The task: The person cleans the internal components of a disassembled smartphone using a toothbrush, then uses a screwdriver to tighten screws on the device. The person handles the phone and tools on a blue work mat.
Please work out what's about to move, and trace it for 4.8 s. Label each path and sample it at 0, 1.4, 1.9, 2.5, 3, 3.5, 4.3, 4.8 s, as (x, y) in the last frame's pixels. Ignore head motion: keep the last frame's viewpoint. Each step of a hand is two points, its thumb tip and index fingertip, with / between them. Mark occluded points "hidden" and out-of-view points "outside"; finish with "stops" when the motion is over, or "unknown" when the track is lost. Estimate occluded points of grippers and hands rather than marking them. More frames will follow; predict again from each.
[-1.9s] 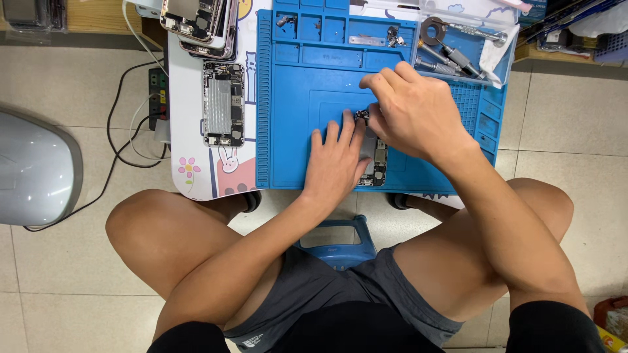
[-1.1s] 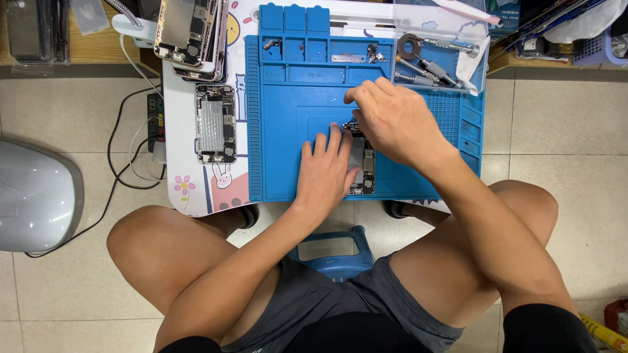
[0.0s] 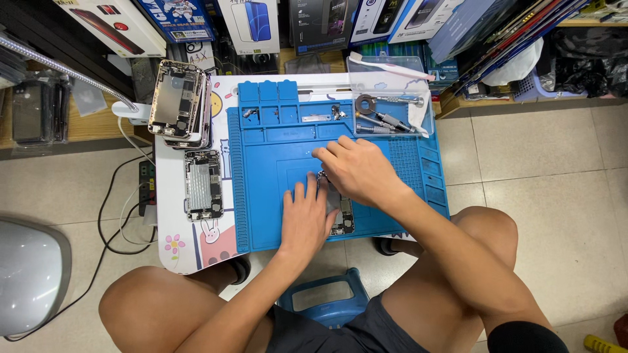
blue precision screwdriver: hidden hidden hidden (339, 145) (339, 146) (363, 130) (397, 108) (395, 112)
right hand: (322, 164)/(325, 161) (322, 163)/(325, 164) (323, 163)/(328, 165) (324, 160)/(332, 166) (323, 160)/(331, 164) (326, 167)/(323, 155) (400, 111)/(395, 101) (403, 124)/(396, 112)

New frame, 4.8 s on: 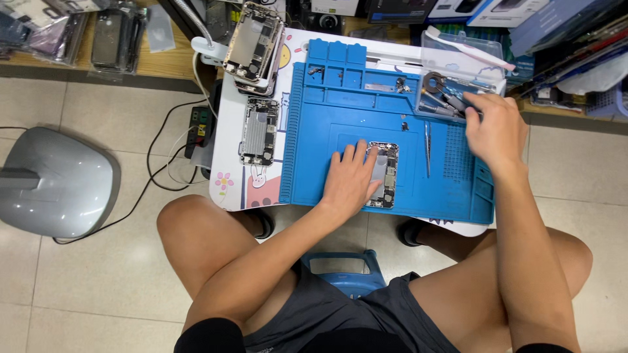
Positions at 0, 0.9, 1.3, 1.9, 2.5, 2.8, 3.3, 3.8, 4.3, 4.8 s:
opened silver smartphone: (381, 176) (359, 171) (354, 174) (356, 166) (368, 160) (369, 160) (364, 156) (368, 156) (354, 141) (371, 156)
white and pink toothbrush: (470, 50) (490, 58) (482, 61) (492, 63) (382, 112) (398, 106) (450, 106) (393, 124) (377, 149) (428, 101)
left hand: (381, 182)/(374, 146) (358, 184)/(352, 161) (354, 197)/(345, 150) (357, 161)/(346, 140) (378, 160)/(376, 134) (375, 155)/(375, 131) (369, 153)/(374, 138) (350, 132)/(372, 132) (337, 125)/(367, 120) (355, 131)/(384, 138)
right hand: (470, 109)/(464, 96) (488, 72)/(479, 63) (489, 63)/(484, 67) (485, 61)/(491, 55) (418, 153)/(415, 140) (415, 152)/(413, 141) (459, 156)/(429, 144) (404, 163)/(395, 156) (388, 183)/(378, 176) (444, 139)/(442, 130)

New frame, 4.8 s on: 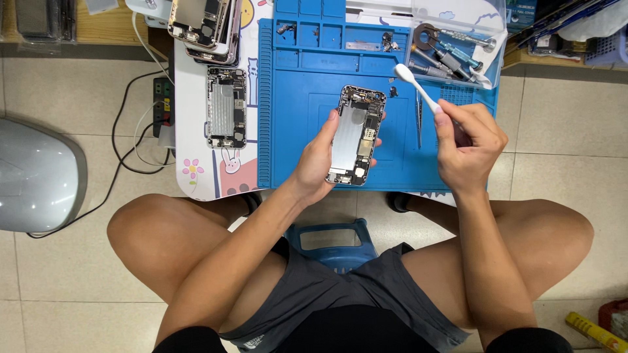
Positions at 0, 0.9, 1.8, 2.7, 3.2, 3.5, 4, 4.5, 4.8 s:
white and pink toothbrush: (435, 107) (416, 115) (403, 117) (402, 113) (396, 117) (411, 103) (400, 110) (407, 109) (422, 102)
left hand: (335, 108)/(370, 112) (337, 108)/(369, 112) (345, 111)/(370, 112) (338, 115)/(365, 122) (334, 115)/(362, 122) (331, 109)/(358, 117) (328, 108)/(356, 117) (334, 107)/(365, 118) (336, 99)/(368, 104)
right hand: (438, 110)/(437, 99) (423, 118)/(421, 108) (410, 120)/(407, 113) (406, 115)/(404, 109) (397, 120)/(397, 113) (420, 104)/(416, 105) (406, 113)/(403, 109) (409, 108)/(411, 102) (430, 107)/(427, 105)

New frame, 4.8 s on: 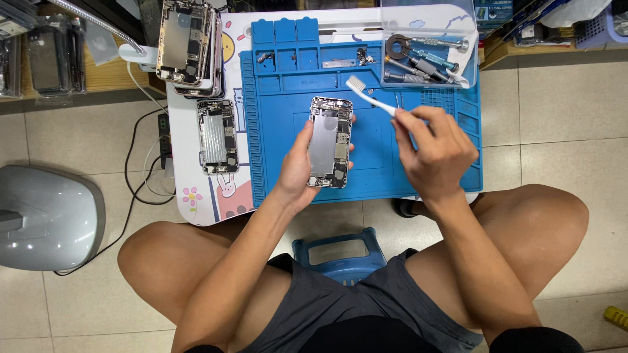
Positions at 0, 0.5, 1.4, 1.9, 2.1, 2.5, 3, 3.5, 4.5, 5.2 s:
white and pink toothbrush: (392, 111) (398, 112) (381, 119) (390, 121) (392, 146) (396, 120) (381, 142) (380, 138) (369, 146) (371, 142)
left hand: (312, 118)/(345, 118) (300, 121)/(326, 107) (297, 126)/(322, 112) (323, 135)/(328, 122) (314, 132)/(320, 122) (328, 134)/(333, 133) (321, 129)/(325, 140) (320, 131)/(325, 142) (315, 130)/(335, 127) (318, 135)/(339, 135)
right hand: (402, 114)/(397, 113) (400, 114)/(403, 108) (385, 121)/(387, 114) (391, 121)/(396, 117) (387, 144)/(392, 141) (394, 118)/(400, 120) (376, 140)/(381, 137) (376, 137)/(383, 133) (367, 145)/(370, 145) (368, 140)/(371, 141)

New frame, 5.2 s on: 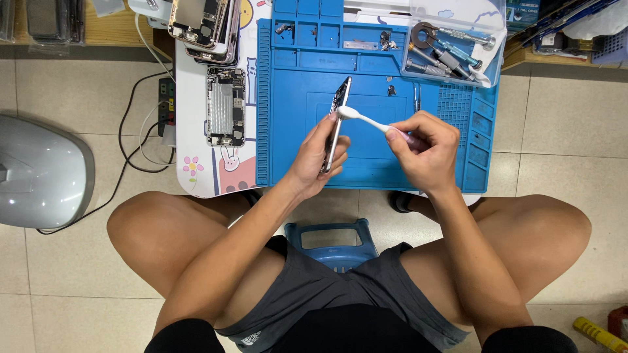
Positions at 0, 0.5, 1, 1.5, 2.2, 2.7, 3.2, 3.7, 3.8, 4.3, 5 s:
opened silver smartphone: (336, 126) (336, 130) (342, 130) (339, 128) (345, 133) (356, 158) (355, 133) (349, 135) (354, 144) (340, 154) (324, 136)
white and pink toothbrush: (389, 130) (389, 134) (413, 122) (384, 134) (416, 100) (418, 117) (407, 103) (395, 113) (409, 101) (432, 109) (390, 123)
left hand: (334, 117)/(355, 119) (335, 121)/(358, 118) (340, 119)/(364, 116) (338, 118)/(358, 116) (344, 122)/(369, 120) (356, 141)/(394, 164) (344, 109)/(370, 98) (332, 111)/(357, 81) (337, 122)/(362, 90) (334, 172)/(354, 92) (350, 147)/(321, 121)
right hand: (386, 128)/(389, 129) (386, 132)/(390, 134) (417, 122)/(414, 123) (384, 133)/(386, 135) (421, 104)/(414, 106) (380, 127)/(378, 125) (414, 106)/(403, 83) (399, 118)/(389, 101) (413, 106)/(405, 89) (437, 110)/(422, 104) (391, 123)/(384, 123)

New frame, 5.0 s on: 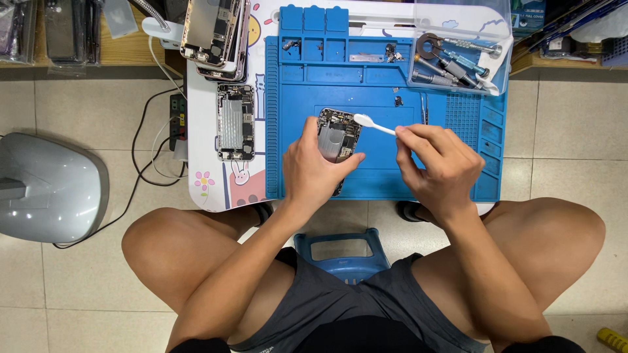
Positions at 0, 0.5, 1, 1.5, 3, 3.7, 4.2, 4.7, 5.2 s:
white and pink toothbrush: (398, 134) (396, 133) (392, 136) (422, 121) (379, 141) (409, 123) (388, 145) stops
left hand: (359, 159)/(329, 134) (359, 160)/(330, 138) (350, 160)/(325, 135) (352, 160)/(323, 135) (346, 158)/(319, 134) (351, 153)/(324, 132) (360, 158)/(333, 134) stops
right hand: (400, 134)/(393, 135) (400, 132)/(392, 135) (394, 134)/(387, 138) (423, 122)/(417, 118) (379, 140)/(375, 145) (410, 122)/(403, 122) (390, 143)/(378, 143) stops

